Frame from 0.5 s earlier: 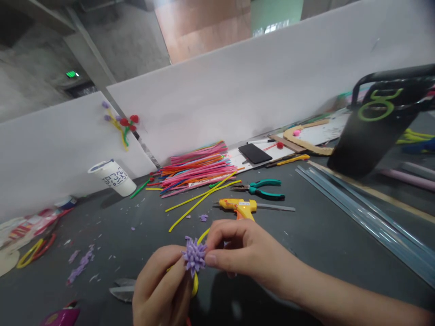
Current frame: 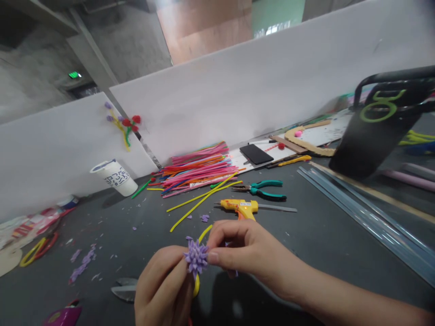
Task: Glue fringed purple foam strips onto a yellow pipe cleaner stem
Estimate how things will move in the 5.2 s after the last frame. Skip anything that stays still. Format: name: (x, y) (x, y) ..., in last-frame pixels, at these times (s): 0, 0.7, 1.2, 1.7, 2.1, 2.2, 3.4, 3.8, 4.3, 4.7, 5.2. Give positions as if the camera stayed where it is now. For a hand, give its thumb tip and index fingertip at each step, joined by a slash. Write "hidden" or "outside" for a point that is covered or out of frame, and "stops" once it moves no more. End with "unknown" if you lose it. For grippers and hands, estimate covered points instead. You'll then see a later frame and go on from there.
purple foam flower on yellow pipe cleaner stem: (196, 259) (198, 259) (199, 244) (203, 247) (203, 247) (203, 247) (203, 246) (204, 246) (200, 239) (201, 236) (177, 251)
left hand: (187, 267)/(197, 266) (188, 266)/(199, 265) (204, 249)/(199, 257) (210, 253)/(206, 259) (211, 254)/(204, 259) (210, 254)/(204, 259) (210, 253)/(205, 258) (209, 254)/(205, 257) (205, 246)/(206, 253) (207, 243)/(209, 241) (181, 257)/(177, 251)
right hand: (200, 259)/(210, 260) (202, 259)/(209, 261) (214, 240)/(208, 242) (211, 239)/(208, 247) (212, 240)/(210, 249) (212, 239)/(210, 249) (212, 241)/(210, 248) (214, 241)/(211, 247) (214, 233)/(210, 237) (213, 236)/(203, 241) (238, 214)/(249, 220)

